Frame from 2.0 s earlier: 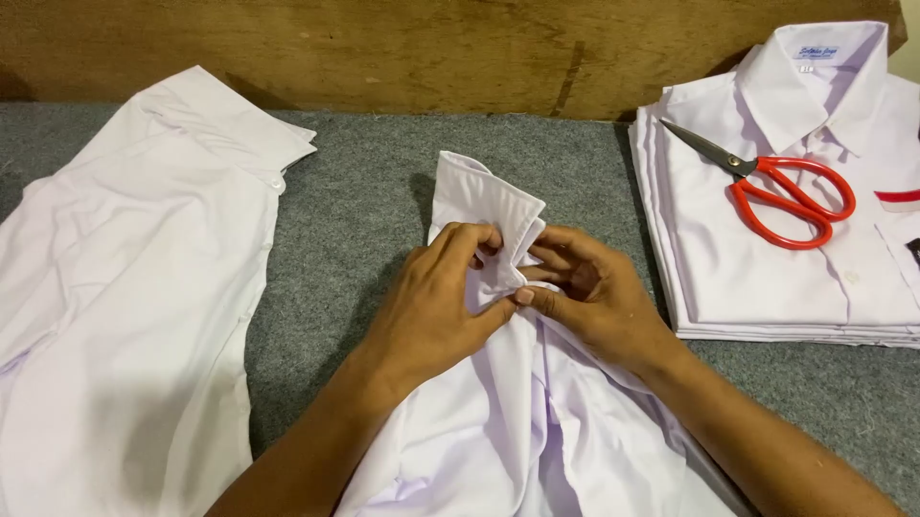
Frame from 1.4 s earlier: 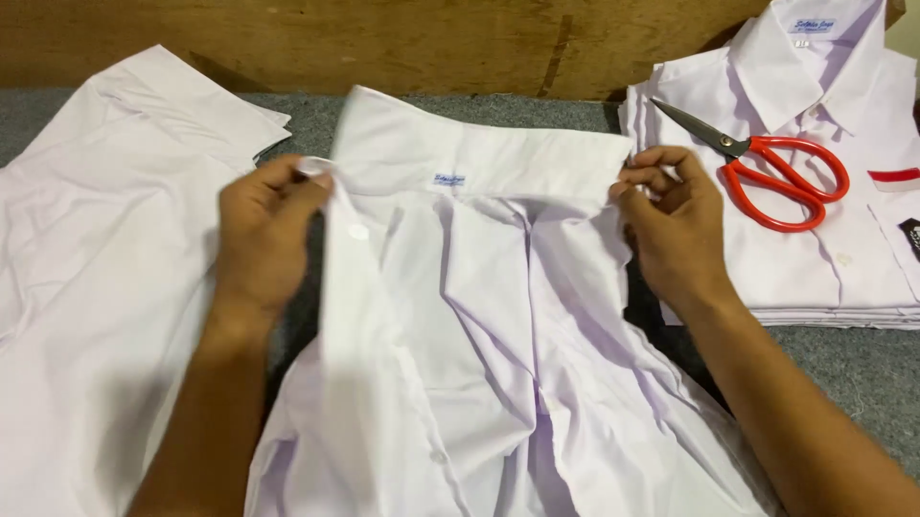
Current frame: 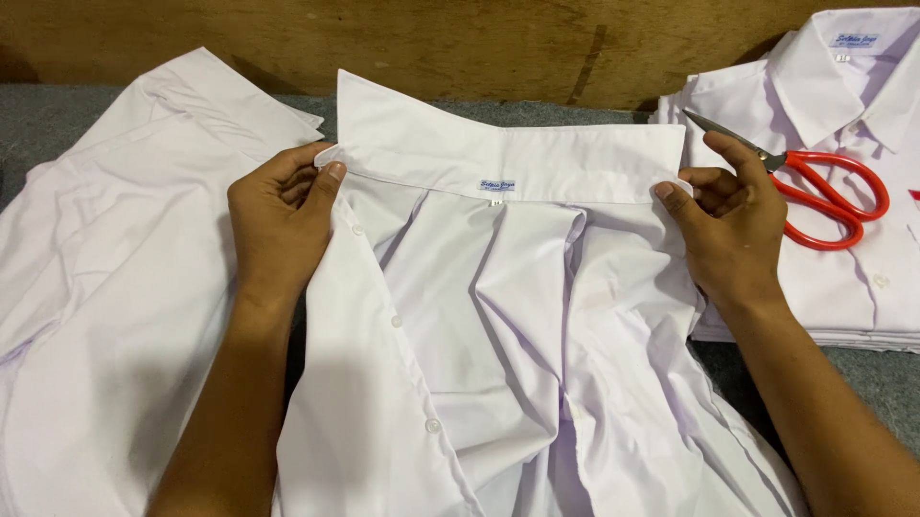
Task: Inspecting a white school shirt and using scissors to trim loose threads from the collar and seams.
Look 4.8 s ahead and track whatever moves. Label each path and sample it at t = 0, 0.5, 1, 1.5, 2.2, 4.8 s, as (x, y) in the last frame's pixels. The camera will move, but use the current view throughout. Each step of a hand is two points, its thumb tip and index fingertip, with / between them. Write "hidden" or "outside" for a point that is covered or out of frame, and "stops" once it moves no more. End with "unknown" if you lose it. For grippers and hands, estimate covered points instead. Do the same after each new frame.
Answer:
white school shirt with badge: (503, 330) (510, 335) (510, 338) (483, 337) (519, 347) (510, 346)
left hand: (338, 167)/(338, 149) (355, 178)/(359, 150) (343, 181)/(364, 148) (259, 190)/(283, 158) (604, 206)/(602, 214) (489, 148)/(476, 114)
right hand: (660, 186)/(705, 140) (660, 187)/(694, 170) (673, 180)/(696, 164) (648, 195)/(629, 191) (615, 250)/(664, 286) outside

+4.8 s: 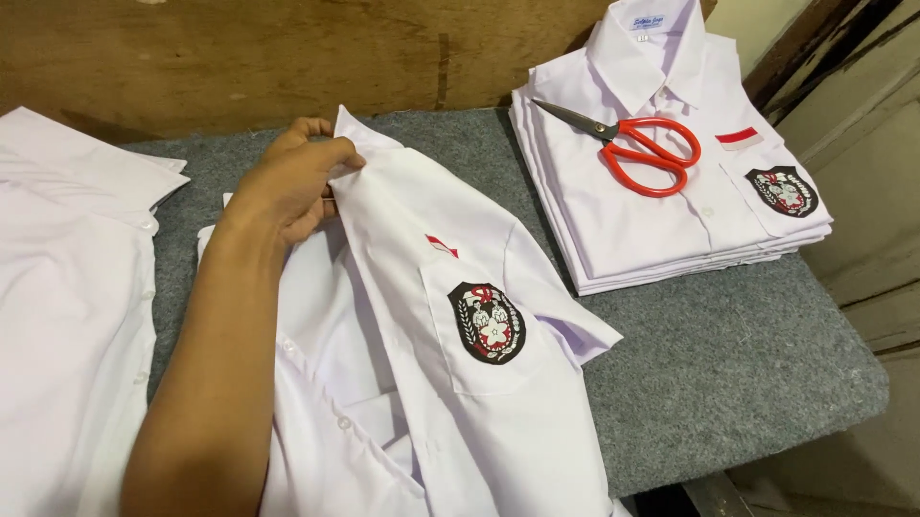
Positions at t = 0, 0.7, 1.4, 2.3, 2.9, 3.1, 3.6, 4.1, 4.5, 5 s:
left hand: (358, 163)/(342, 133) (378, 156)/(367, 143) (385, 156)/(382, 145) (379, 163)/(362, 168) (520, 302)/(508, 212) (514, 312)/(491, 206) (514, 311)/(496, 201) (519, 312)/(498, 201) (518, 311)/(497, 201) (417, 159)/(426, 81)
right hand: (738, 505)/(726, 459) (730, 235)/(709, 225) (718, 195)/(746, 169) (733, 198)/(736, 178) (554, 266)/(541, 237) (551, 262)/(543, 238) (636, 220)/(628, 225) (870, 285)/(884, 285) (687, 242)/(686, 245) (481, 250)/(474, 222)

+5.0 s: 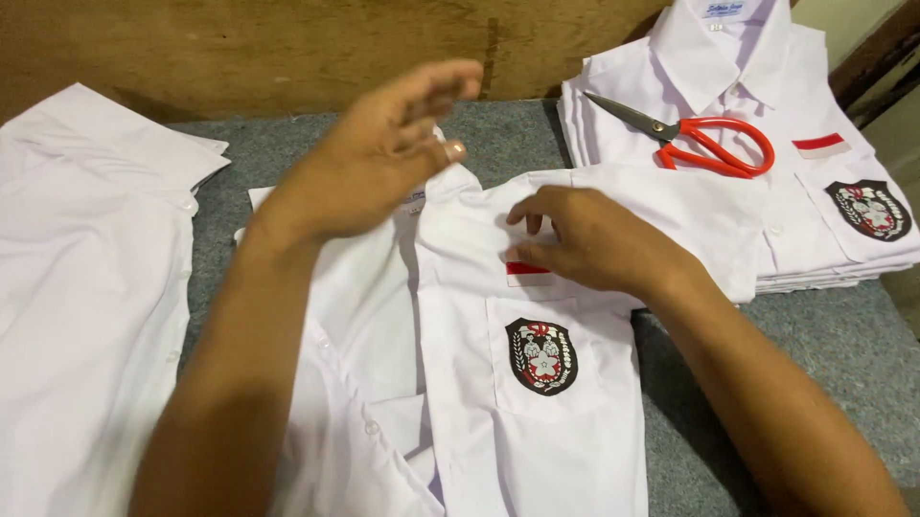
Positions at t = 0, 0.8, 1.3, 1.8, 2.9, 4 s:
white school shirt with badge: (460, 352) (450, 358) (453, 341) (453, 392) (442, 378) (458, 383)
left hand: (458, 156)/(473, 70) (197, 455)/(209, 370) (259, 474)/(258, 469) (115, 466)/(81, 445) (305, 200)/(302, 185) (223, 428)/(214, 425)
right hand: (518, 255)/(512, 224) (543, 217)/(558, 226) (366, 475)/(407, 418) (439, 377)/(447, 381) (453, 172)/(442, 174) (478, 155)/(510, 187)

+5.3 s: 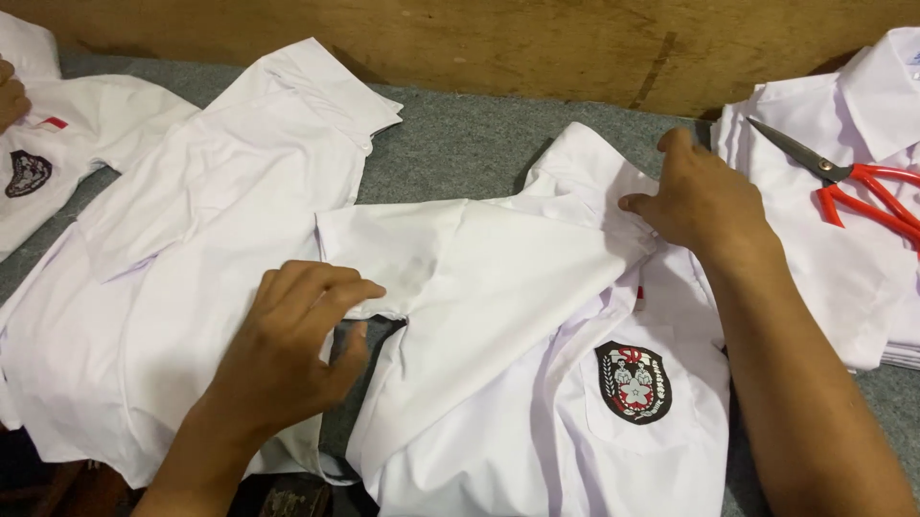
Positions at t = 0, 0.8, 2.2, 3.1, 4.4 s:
white school shirt with badge: (546, 345) (547, 347) (548, 345) (529, 382) (523, 382)
red-handled scissors: (845, 178) (845, 178) (833, 122) (491, 302) (479, 300)
left hand: (350, 318)/(371, 293) (380, 311)/(385, 314) (363, 303)/(372, 303) (357, 301)/(367, 302) (358, 299)/(364, 305)
right hand: (624, 202)/(667, 149) (831, 140)/(862, 138) (779, 221)/(780, 137) (524, 325)/(497, 281) (522, 315)/(485, 270)

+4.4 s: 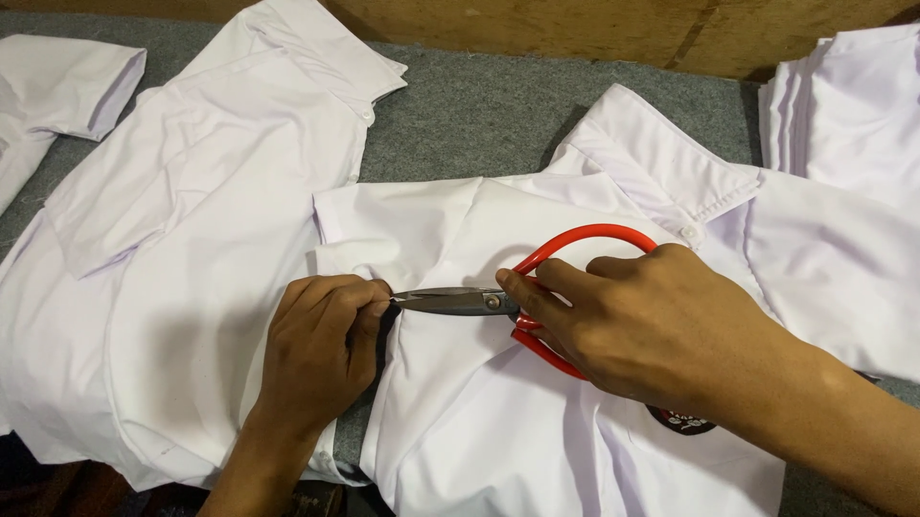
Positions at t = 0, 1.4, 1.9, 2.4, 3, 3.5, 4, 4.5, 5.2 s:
white school shirt with badge: (553, 381) (573, 336) (573, 336) (573, 336) (573, 331) (577, 329) (586, 327) (588, 330) (554, 335)
red-handled scissors: (520, 303) (624, 202) (789, 163) outside outside outside stops
left hand: (372, 297)/(379, 303) (306, 312)/(319, 308) outside unknown
right hand: (561, 313)/(519, 262) (638, 232)/(630, 169) (732, 187)/(742, 140) (858, 139)/(892, 77) outside (691, 162)/(690, 134) (674, 162)/(656, 177) (655, 174)/(619, 186) (681, 153)/(714, 180)

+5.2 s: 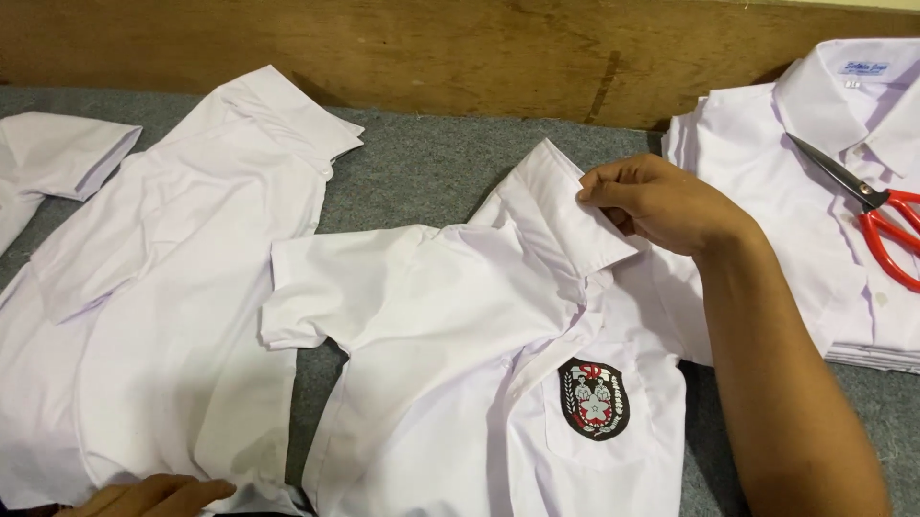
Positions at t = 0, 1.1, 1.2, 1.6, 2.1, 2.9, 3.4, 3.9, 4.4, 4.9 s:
left hand: outside/(238, 474) (315, 446)/(329, 452) (236, 510)/(269, 487) (220, 327)/(240, 321) (246, 243)/(236, 254) (229, 314)/(241, 324) (271, 342)/(273, 351) (233, 348)/(241, 359) (249, 361)/(258, 365) (227, 372)/(238, 379)
right hand: (579, 196)/(604, 218) (570, 200)/(584, 221) (578, 200)/(603, 218) (595, 177)/(612, 191) (598, 177)/(608, 189) (592, 180)/(590, 150) (588, 203)/(589, 176) stops

